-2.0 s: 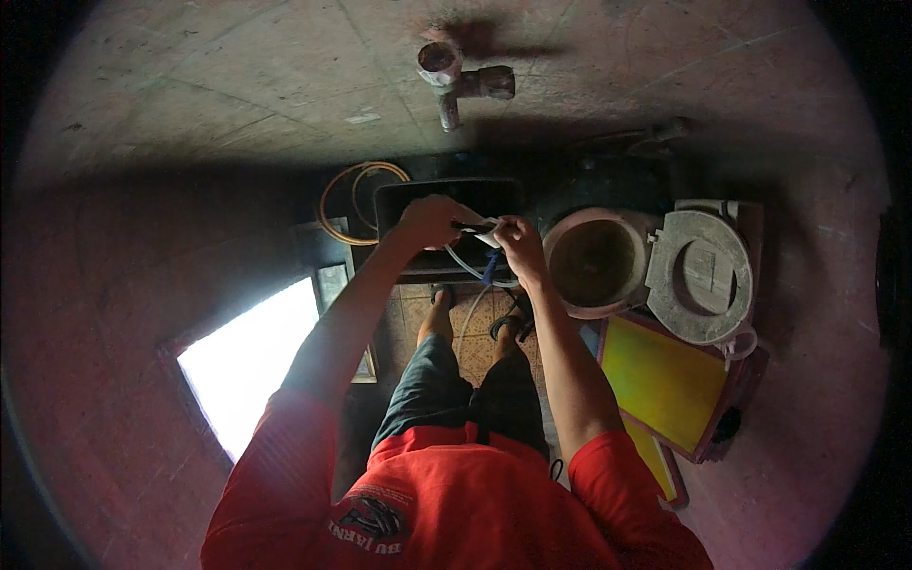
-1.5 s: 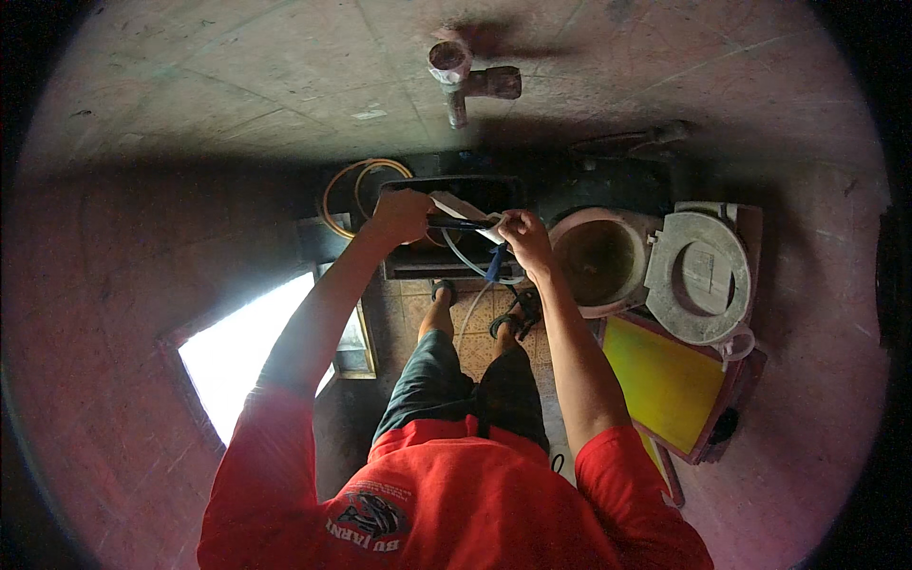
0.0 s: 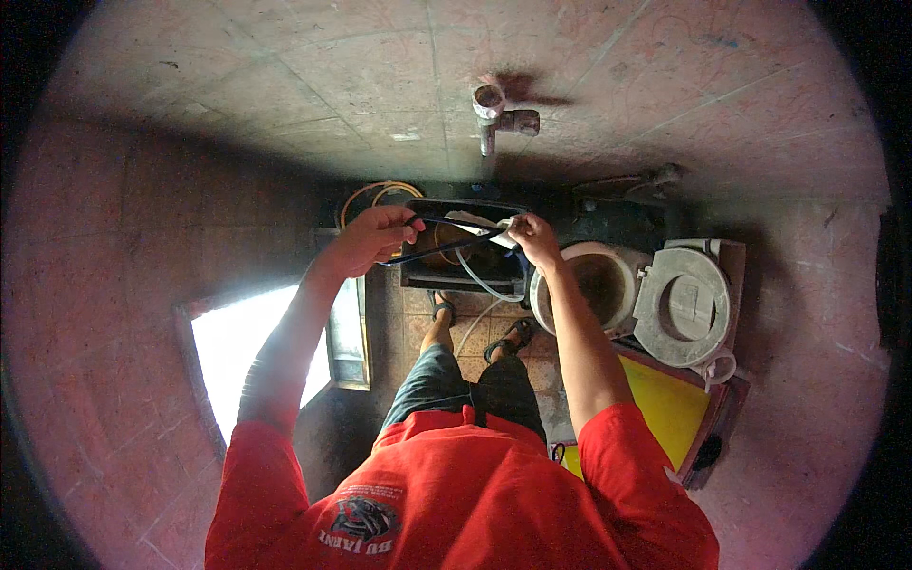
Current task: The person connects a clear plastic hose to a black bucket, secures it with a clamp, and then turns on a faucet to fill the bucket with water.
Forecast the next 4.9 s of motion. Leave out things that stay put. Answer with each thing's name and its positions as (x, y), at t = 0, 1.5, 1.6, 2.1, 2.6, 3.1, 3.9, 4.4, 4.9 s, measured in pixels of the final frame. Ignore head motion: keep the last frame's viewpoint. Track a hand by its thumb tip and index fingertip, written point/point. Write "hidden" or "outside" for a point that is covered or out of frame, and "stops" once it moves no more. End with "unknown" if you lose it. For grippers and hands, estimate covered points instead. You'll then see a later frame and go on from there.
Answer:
clear plastic hose with dark end and fitting: (470, 242) (463, 241) (462, 240) (459, 258) (461, 258) (463, 258) (471, 266) (476, 275) (465, 274)
orange plastic water dipper: (450, 245) (450, 245) (450, 245) (450, 245) (442, 245) (446, 236) (424, 261) (346, 331) (338, 335)
left hand: (409, 228)/(414, 234) (441, 224)/(442, 217) (437, 231)/(439, 226) (435, 251)/(435, 248) (443, 238)/(442, 237) (452, 243)/(450, 241) (435, 281)/(425, 278) (356, 352)/(352, 354) (364, 339)/(363, 342)
right hand: (509, 229)/(510, 223) (491, 234)/(498, 225) (491, 240)/(499, 231) (498, 244)/(507, 237) (495, 246)/(504, 236) (504, 243)/(512, 233) (506, 243)/(513, 233) (500, 238)/(507, 228) (493, 235)/(497, 224)

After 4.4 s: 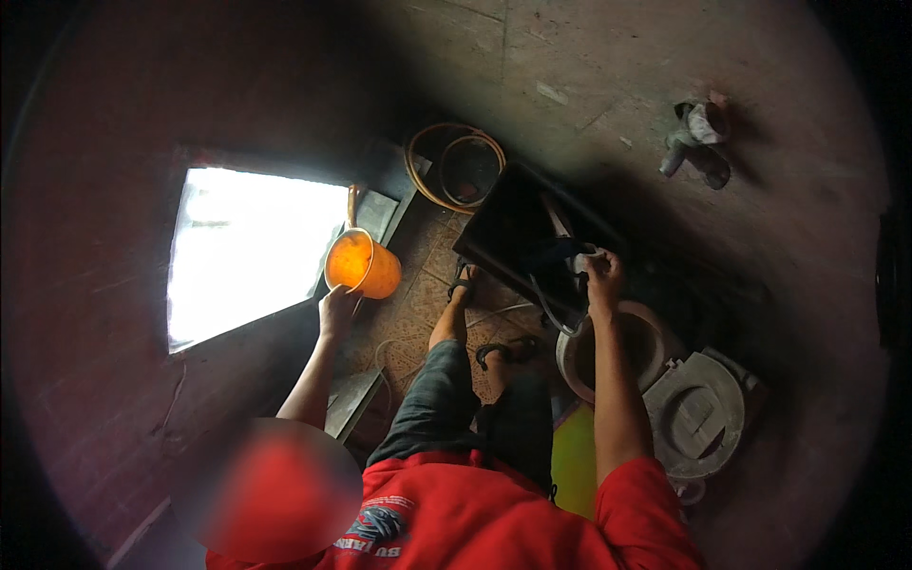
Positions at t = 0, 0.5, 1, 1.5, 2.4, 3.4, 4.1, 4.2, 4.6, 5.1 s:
orange plastic water dipper: (362, 265) (348, 257) (377, 258) (382, 254) (442, 253) stops
left hand: (361, 293)/(355, 292) (372, 276)/(368, 279) (378, 276)/(373, 276) (379, 266)/(364, 261) (533, 235)/(532, 243) (519, 235)/(510, 240) (555, 258)/(575, 226) (556, 257)/(573, 230) (562, 245)/(566, 225) (545, 241)/(548, 225)
right hand: (586, 259)/(597, 252) (575, 250)/(585, 240) (572, 244)/(581, 237) (566, 246)/(575, 238) (567, 242)/(575, 236) (570, 251)/(579, 245) (564, 254)/(575, 236) (566, 253)/(576, 233) (579, 264)/(596, 251) (591, 258)/(587, 261)

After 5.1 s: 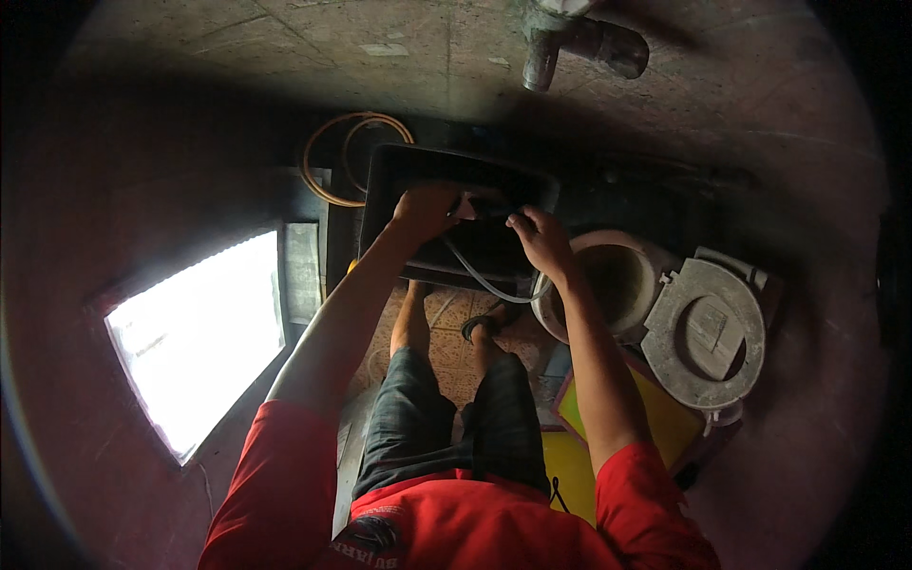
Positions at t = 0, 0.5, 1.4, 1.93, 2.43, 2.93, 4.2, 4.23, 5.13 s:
clear plastic hose with dark end and fitting: (463, 259) (458, 255) (454, 235) (452, 248) (469, 263) (483, 249) (483, 254) (485, 254) (479, 249)
left hand: (457, 214)/(453, 194) (423, 193)/(417, 187) (421, 211)/(428, 212) (429, 229)/(441, 225) (462, 236)/(471, 237) (466, 229)/(475, 234) (469, 245)/(471, 245) (472, 245)/(475, 245) (474, 259)/(473, 253)
right hand: (513, 216)/(512, 219) (498, 208)/(501, 215) (460, 249)/(473, 227) (461, 243)/(464, 230) (468, 244)/(471, 229) (471, 259)/(480, 238) (500, 230)/(494, 225) (497, 231)/(492, 227) (467, 234)/(465, 239)

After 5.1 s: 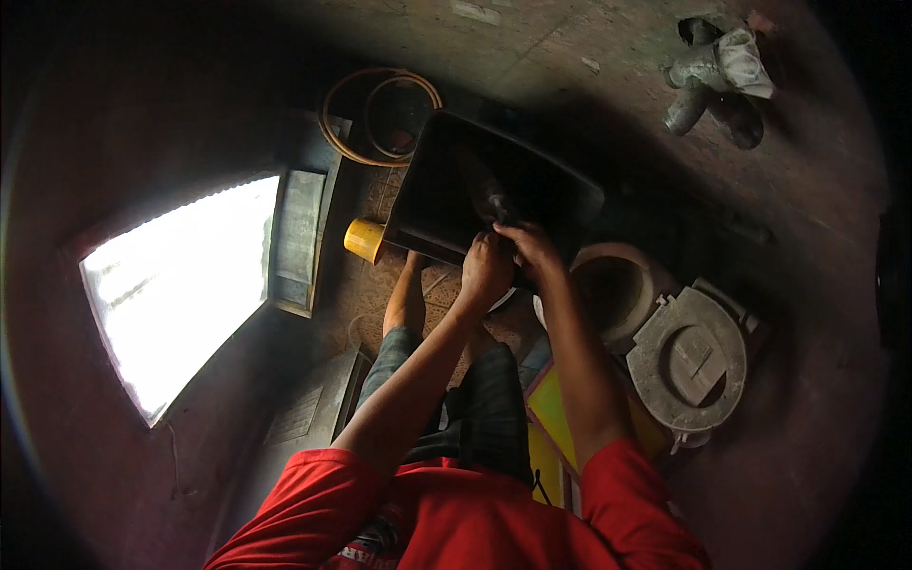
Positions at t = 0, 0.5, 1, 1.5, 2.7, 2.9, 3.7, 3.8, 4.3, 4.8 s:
clear plastic hose with dark end and fitting: (507, 239) (507, 232) (513, 226) (521, 225) (522, 229) (519, 230) (520, 247) (512, 248) (514, 246) (506, 250)
left hand: (502, 249)/(501, 242) (503, 225)/(506, 230) (505, 227)/(505, 225) (509, 230)/(504, 224) (525, 236)/(509, 234) (527, 246)/(503, 239) (527, 283)/(521, 290) (517, 281)/(515, 283) (524, 258)/(530, 257) (500, 262)/(492, 257)
right hand: (499, 221)/(493, 225) (508, 220)/(499, 222) (516, 228)/(506, 226) (523, 222)/(525, 211) (533, 186)/(534, 184) (526, 179)/(528, 178) (518, 159)/(518, 156) (522, 164)/(522, 160) (529, 241)/(525, 243) (532, 228)/(534, 230)

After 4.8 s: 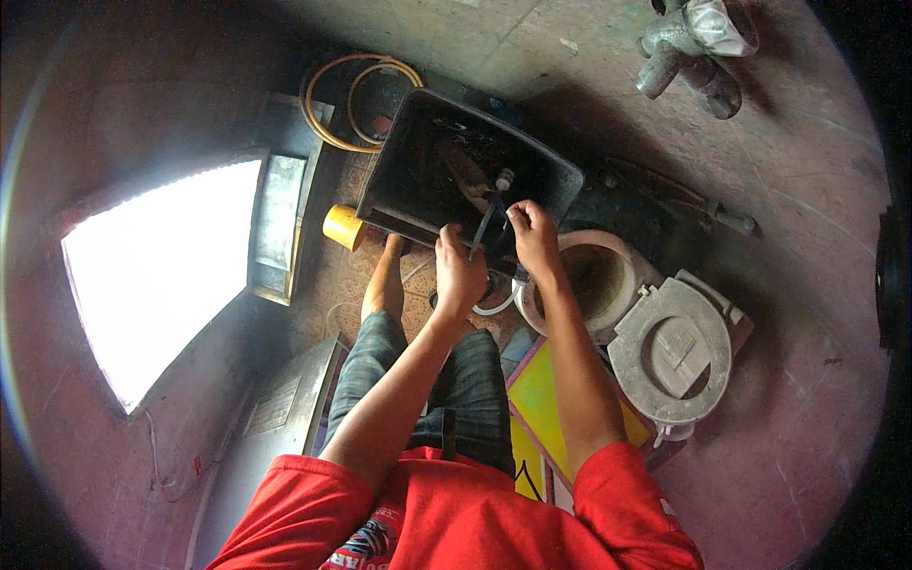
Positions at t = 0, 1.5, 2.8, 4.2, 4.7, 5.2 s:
clear plastic hose with dark end and fitting: (484, 232) (497, 240) (495, 231) (515, 255) (499, 250) (520, 278)
left hand: (478, 243)/(470, 239) (497, 234)/(508, 238) (501, 236)/(486, 221) (523, 205)/(520, 209) (456, 237)/(445, 211) (418, 331)/(415, 322)
right hand: (511, 210)/(513, 213) (516, 244)/(512, 244) (509, 230)/(509, 226) (522, 241)/(527, 234) (504, 274)/(512, 265) (528, 198)/(536, 182)

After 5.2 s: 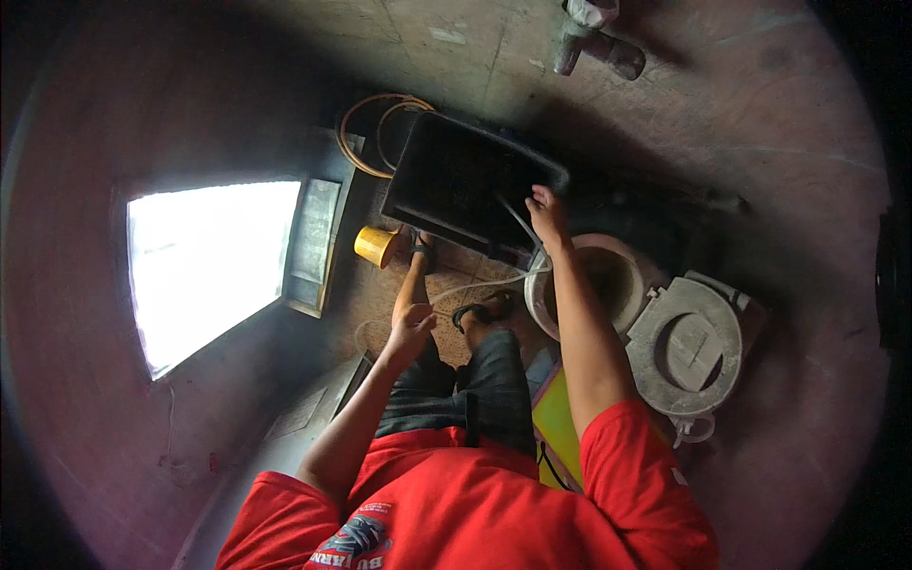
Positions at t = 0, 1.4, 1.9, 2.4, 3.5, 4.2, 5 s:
plastic-wrapped faucet handle: (593, 10) (593, 10) (588, 2) (581, 4) (577, 44) (577, 44) (582, 4)
left hand: (431, 317)/(430, 312) (381, 284)/(366, 266) (397, 468)/(396, 463) (438, 523)/(439, 519) (431, 518)/(439, 505) (439, 513)/(442, 506) (420, 539)/(423, 532)
right hand: (527, 200)/(534, 187) (596, 125)/(625, 107) (567, 3)/outside (565, 7)/outside (431, 457)/(428, 437) (463, 278)/(484, 251) (585, 5)/outside

